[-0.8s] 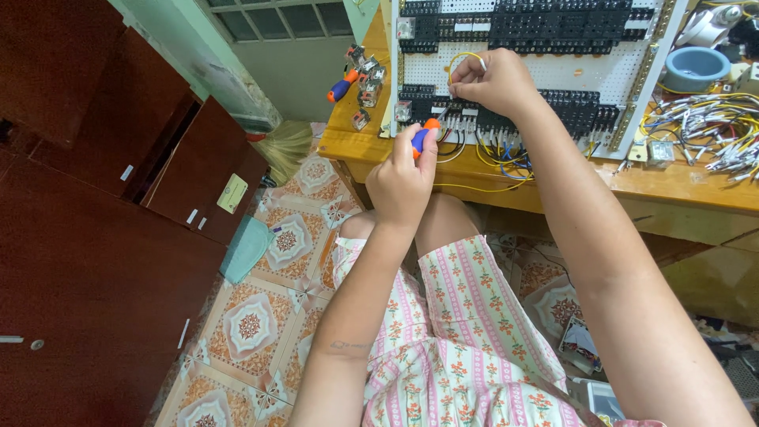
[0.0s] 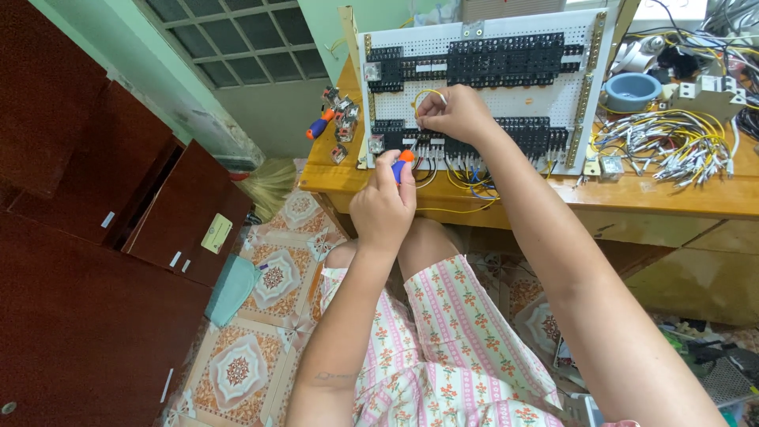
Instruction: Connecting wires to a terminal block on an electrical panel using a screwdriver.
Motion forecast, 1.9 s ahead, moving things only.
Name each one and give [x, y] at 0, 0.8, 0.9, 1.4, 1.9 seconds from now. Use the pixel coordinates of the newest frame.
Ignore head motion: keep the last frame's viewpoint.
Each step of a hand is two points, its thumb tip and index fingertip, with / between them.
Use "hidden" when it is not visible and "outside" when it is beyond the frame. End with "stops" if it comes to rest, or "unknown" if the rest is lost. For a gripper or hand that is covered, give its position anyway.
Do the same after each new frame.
left hand: [409, 167]/[395, 150] [408, 169]/[384, 146] [408, 169]/[380, 144] [407, 171]/[393, 145] [404, 168]/[395, 153]

